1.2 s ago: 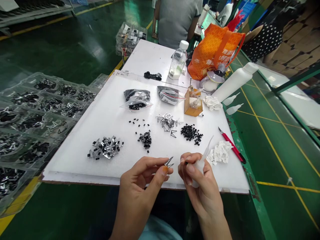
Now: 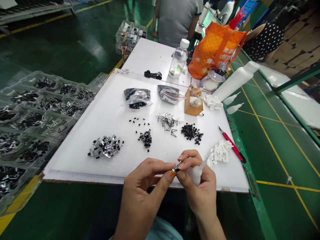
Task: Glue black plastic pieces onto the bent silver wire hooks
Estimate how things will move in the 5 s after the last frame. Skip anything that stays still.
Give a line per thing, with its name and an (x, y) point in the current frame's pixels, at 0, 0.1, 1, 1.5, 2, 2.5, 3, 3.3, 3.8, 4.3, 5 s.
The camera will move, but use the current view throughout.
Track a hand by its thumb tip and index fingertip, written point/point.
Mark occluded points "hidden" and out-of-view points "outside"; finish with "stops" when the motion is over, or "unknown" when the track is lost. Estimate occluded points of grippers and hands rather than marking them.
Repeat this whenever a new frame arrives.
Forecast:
bent silver wire hook: (177, 167) (177, 167) (178, 167) (161, 161) (155, 160) (149, 158) (162, 160) (162, 170) (164, 170) (158, 165) (161, 159)
small glue bottle with long nozzle: (197, 173) (197, 173) (198, 174) (208, 138) (206, 99) (211, 100) (224, 156) (218, 165) (215, 164) (235, 107) (189, 173)
small black plastic piece: (177, 170) (177, 170) (177, 169) (158, 158) (152, 157) (146, 156) (160, 161) (164, 169) (165, 169) (155, 160) (158, 155)
thin metal applicator needle: (191, 83) (191, 83) (191, 83) (191, 83) (191, 83) (191, 83) (190, 154) (185, 161) (186, 162) (213, 97) (191, 81)
left hand: (174, 170)/(178, 166) (175, 171)/(179, 166) (176, 173)/(181, 170) (160, 157)/(158, 160) unknown
right hand: (176, 170)/(178, 172) (176, 170)/(178, 171) (176, 168)/(183, 169) (214, 121)/(200, 119) (192, 91)/(197, 93) (198, 91)/(199, 95) (245, 131)/(225, 138) (231, 146)/(217, 152) (227, 146)/(214, 153) (233, 87)/(225, 93) (169, 165)/(166, 166)

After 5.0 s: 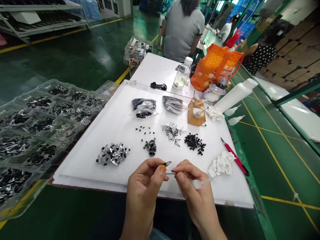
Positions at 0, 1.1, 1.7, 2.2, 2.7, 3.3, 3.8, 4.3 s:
bent silver wire hook: (169, 169) (181, 184) (177, 177) (165, 169) (165, 165) (170, 167) (170, 168) (174, 170)
small glue bottle with long nozzle: (195, 184) (201, 193) (215, 170) (213, 167) (221, 161) (207, 192) (205, 195) (203, 196)
small black plastic piece: (166, 164) (182, 183) (173, 177) (160, 169) (159, 164) (164, 166) (164, 168) (167, 169)
small black plastic piece: hidden hidden hidden (200, 146) (206, 143) (210, 168) (210, 171) (207, 173)
left hand: (164, 162)/(163, 164) (176, 182)/(181, 185) (176, 179)/(177, 167) (169, 171)/(160, 159) (167, 165)/(159, 155) (172, 168)/(165, 157) (170, 169)/(166, 158) (176, 172)/(169, 158)
right hand: (176, 175)/(172, 175) (185, 176)/(183, 182) (199, 158)/(191, 155) (199, 148)/(199, 150) (210, 142)/(208, 141) (211, 169)/(208, 163) (210, 171)/(210, 169) (209, 174)/(209, 175)

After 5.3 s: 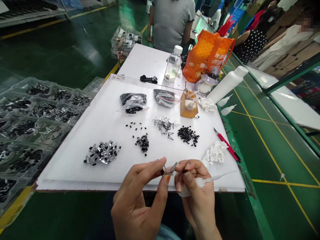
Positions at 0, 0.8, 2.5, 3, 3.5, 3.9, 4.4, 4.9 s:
bent silver wire hook: (170, 169) (179, 170) (148, 159) (149, 160) (149, 163) (160, 169) (159, 170) (159, 174)
small glue bottle with long nozzle: (191, 186) (196, 185) (205, 103) (205, 102) (229, 111) (214, 162) (210, 142) (208, 128)
small black plastic piece: (162, 172) hidden (142, 161) (142, 163) (142, 165) (152, 173) (151, 174) (151, 179)
small black plastic piece: (185, 171) (178, 173) (153, 160) (154, 161) (155, 162) (165, 168) (164, 169) (164, 172)
thin metal applicator needle: (186, 86) (186, 86) (186, 86) (186, 86) (211, 97) (183, 161) (184, 112) (184, 86)
left hand: (163, 175)/(166, 159) (166, 182)/(178, 170) (145, 162)/(139, 152) unknown
right hand: (183, 171)/(186, 172) (178, 175)/(182, 175) (192, 94)/(194, 95) (192, 94)/(193, 94) (235, 91)/(222, 97) (236, 147)/(219, 153) unknown

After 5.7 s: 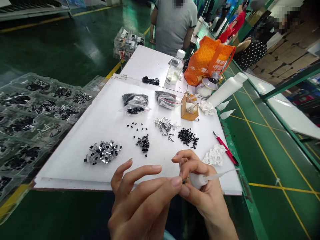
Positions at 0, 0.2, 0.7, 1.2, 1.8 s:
small glue bottle with long nozzle: (198, 180) (197, 179) (196, 179) (195, 180) (191, 182)
left hand: (160, 187)/(179, 186) (160, 184)/(176, 183) (160, 180)/(175, 182) (161, 186)/(179, 185) (164, 183)/(179, 181)
right hand: (174, 188)/(178, 182) (174, 186)/(177, 179) (175, 184)/(178, 177) (176, 189)/(179, 178) (181, 186)/(181, 181)

